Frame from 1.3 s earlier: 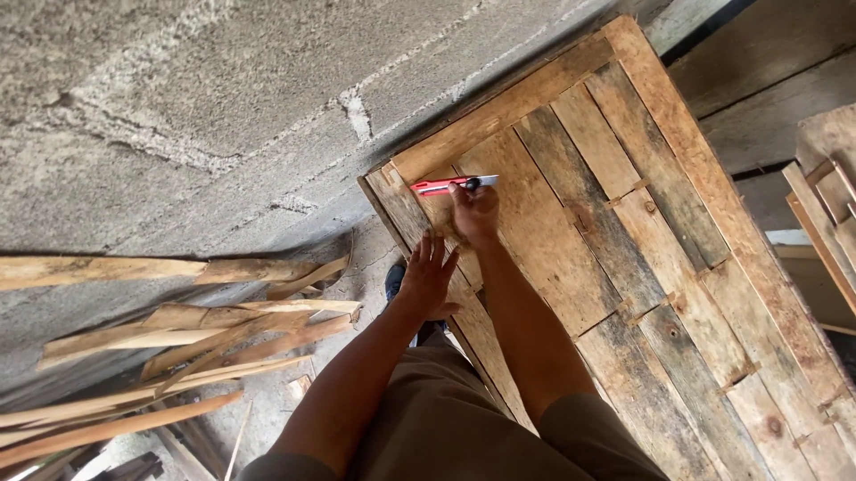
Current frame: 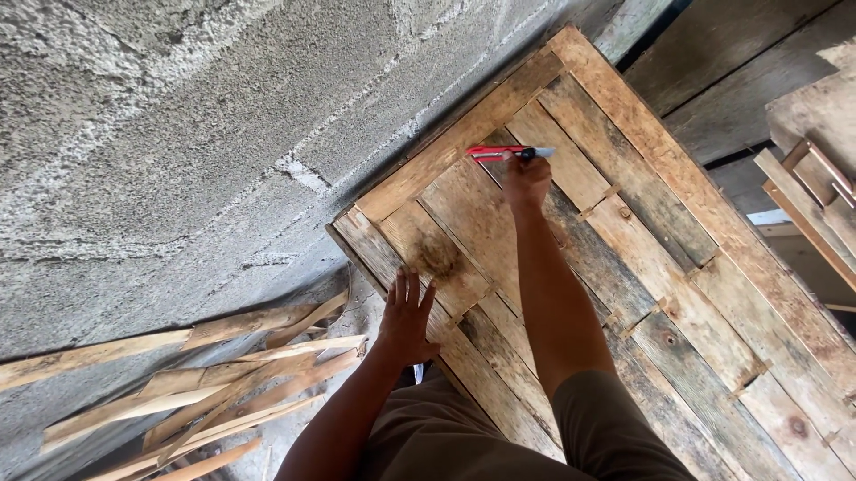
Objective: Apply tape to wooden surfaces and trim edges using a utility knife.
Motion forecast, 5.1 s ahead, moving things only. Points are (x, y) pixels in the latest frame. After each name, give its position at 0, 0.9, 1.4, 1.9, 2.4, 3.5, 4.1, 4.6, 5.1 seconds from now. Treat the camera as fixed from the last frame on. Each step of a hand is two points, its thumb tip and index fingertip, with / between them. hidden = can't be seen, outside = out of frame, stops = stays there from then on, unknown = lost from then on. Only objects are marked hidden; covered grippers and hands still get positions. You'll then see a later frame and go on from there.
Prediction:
red utility knife: (510, 152) (542, 118) (549, 113) (545, 113) (578, 87) (633, 89) (687, 191) (679, 194) (673, 205)
right hand: (505, 154)/(510, 165) (538, 122)/(547, 132) (544, 113)/(550, 125) (541, 116)/(549, 123) (573, 85)/(580, 97) (635, 86)/(635, 97) (692, 187)/(690, 195) (683, 193)/(682, 203) (674, 203)/(677, 210)

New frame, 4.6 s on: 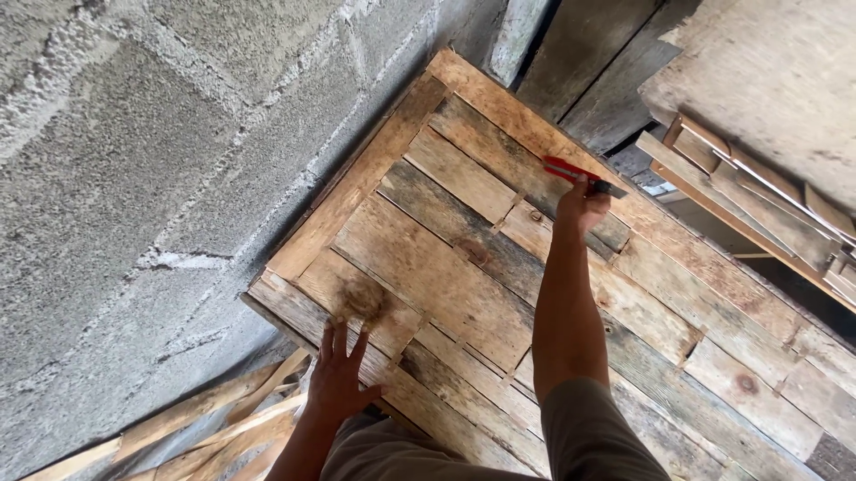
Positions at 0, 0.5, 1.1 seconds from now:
red utility knife: (583, 176) (583, 188) (567, 204)
right hand: (586, 175)/(589, 184) (582, 185)/(588, 191) (566, 202)/(568, 210)

